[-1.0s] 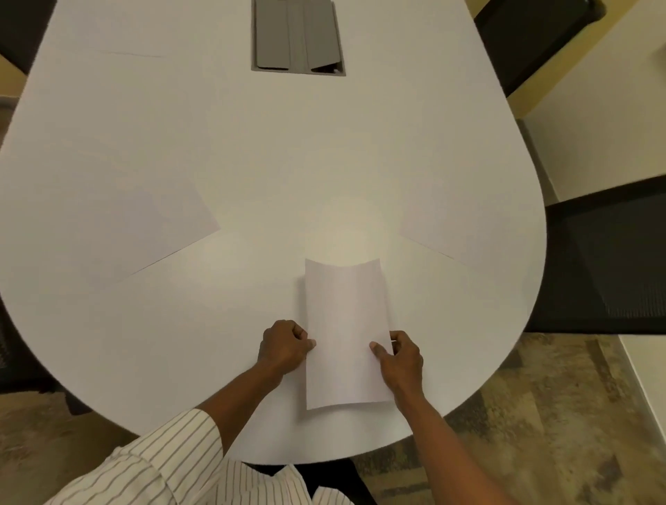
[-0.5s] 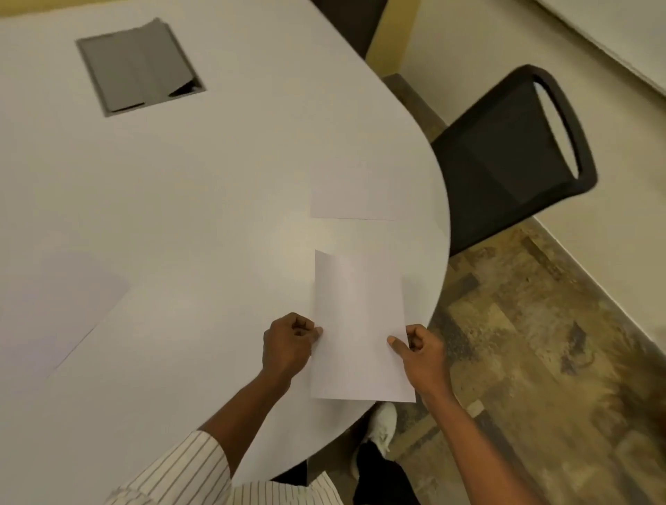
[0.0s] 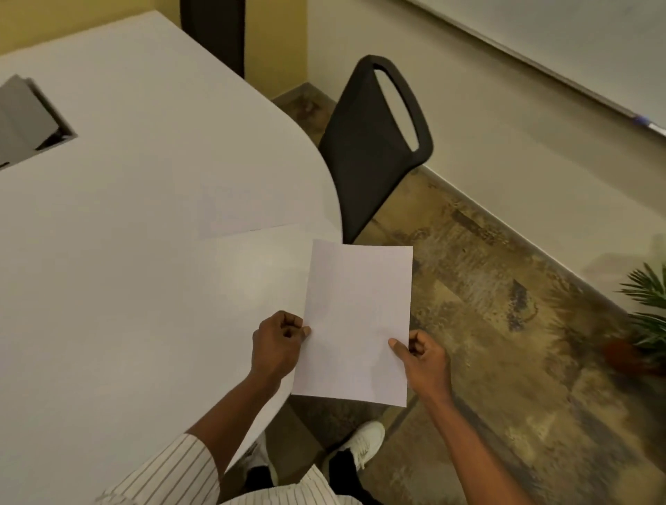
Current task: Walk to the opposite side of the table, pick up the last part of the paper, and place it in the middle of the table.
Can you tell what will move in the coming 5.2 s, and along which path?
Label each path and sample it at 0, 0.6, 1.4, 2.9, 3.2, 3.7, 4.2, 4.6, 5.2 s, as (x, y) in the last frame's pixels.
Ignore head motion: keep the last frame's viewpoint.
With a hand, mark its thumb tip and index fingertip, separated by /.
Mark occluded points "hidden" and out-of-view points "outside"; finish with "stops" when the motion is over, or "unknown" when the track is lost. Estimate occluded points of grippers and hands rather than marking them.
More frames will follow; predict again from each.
white sheet of paper: (356, 321) (485, 293) (535, 184) (433, 37) (403, 29) (356, 14) (298, 18) (240, 22) (176, 22)
left hand: (307, 328)/(302, 329) (431, 293)/(429, 294) (487, 190)/(486, 190) (416, 62)/(418, 58) (391, 56)/(392, 55) (358, 40)/(360, 41) (309, 45)/(312, 44) (258, 46)/(260, 47) (199, 43)/(201, 44)
right hand: (392, 343)/(396, 345) (518, 316)/(520, 327) (561, 206)/(564, 214) (444, 38)/(448, 42) (414, 23)/(418, 27) (359, 6)/(362, 10) (295, 9)/(297, 13) (233, 13)/(239, 17) (163, 13)/(165, 13)

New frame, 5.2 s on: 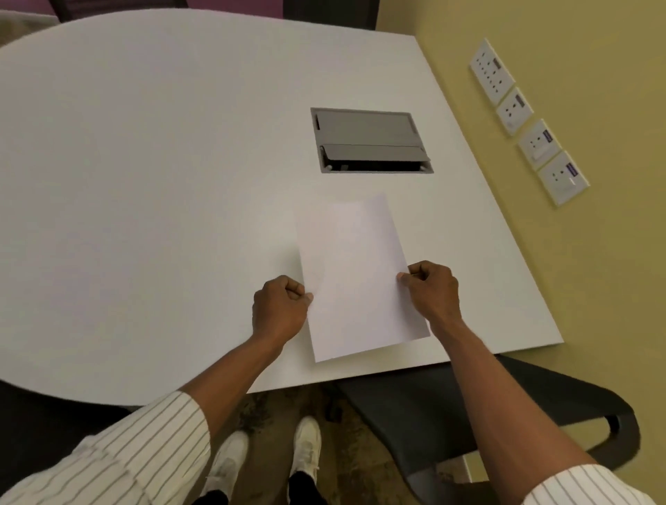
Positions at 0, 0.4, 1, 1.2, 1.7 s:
white sheet of paper: (355, 275) (405, 279) stops
left hand: (310, 293)/(304, 293) (369, 295)/(366, 295) (373, 295)/(370, 296) (376, 296)/(366, 294) (377, 303)/(360, 292)
right hand: (401, 275)/(401, 278) (440, 287)/(441, 289) (432, 289)/(437, 288) (430, 290)/(440, 286) (431, 293)/(446, 286)

